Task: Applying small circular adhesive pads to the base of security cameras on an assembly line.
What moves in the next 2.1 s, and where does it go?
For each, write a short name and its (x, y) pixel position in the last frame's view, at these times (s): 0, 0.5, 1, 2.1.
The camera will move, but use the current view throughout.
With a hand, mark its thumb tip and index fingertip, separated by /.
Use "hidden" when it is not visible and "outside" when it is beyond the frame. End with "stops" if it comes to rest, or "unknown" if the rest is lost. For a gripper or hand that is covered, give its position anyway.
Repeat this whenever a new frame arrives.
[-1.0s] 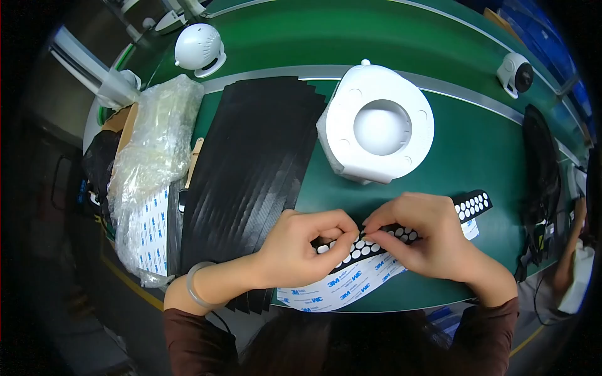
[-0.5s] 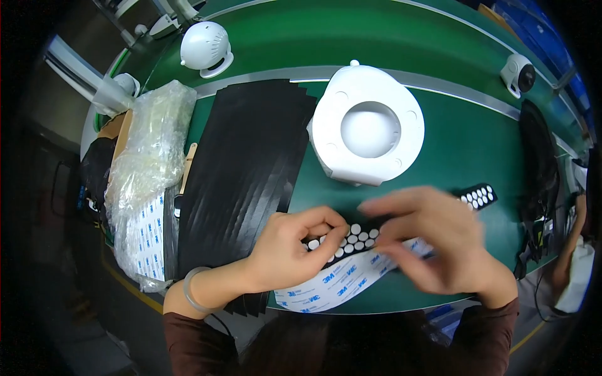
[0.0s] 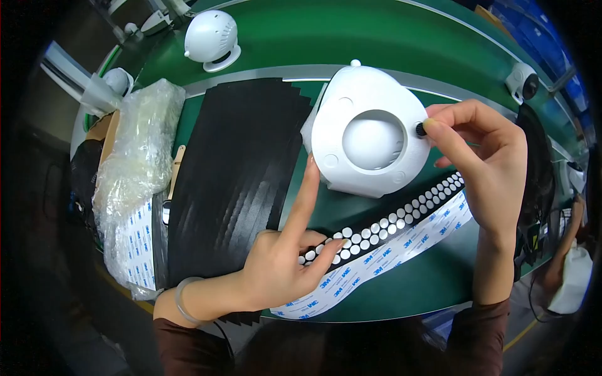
strip of round adhesive pads with 3M backing: (381, 243) (381, 241) (381, 242) (366, 260)
left hand: (333, 245)/(305, 168) (336, 247)/(316, 174) (337, 249)/(315, 182) (344, 257)/(348, 250)
right hand: (429, 124)/(430, 124) (429, 128)/(430, 127) (427, 124)/(441, 115) (379, 247)/(381, 238)

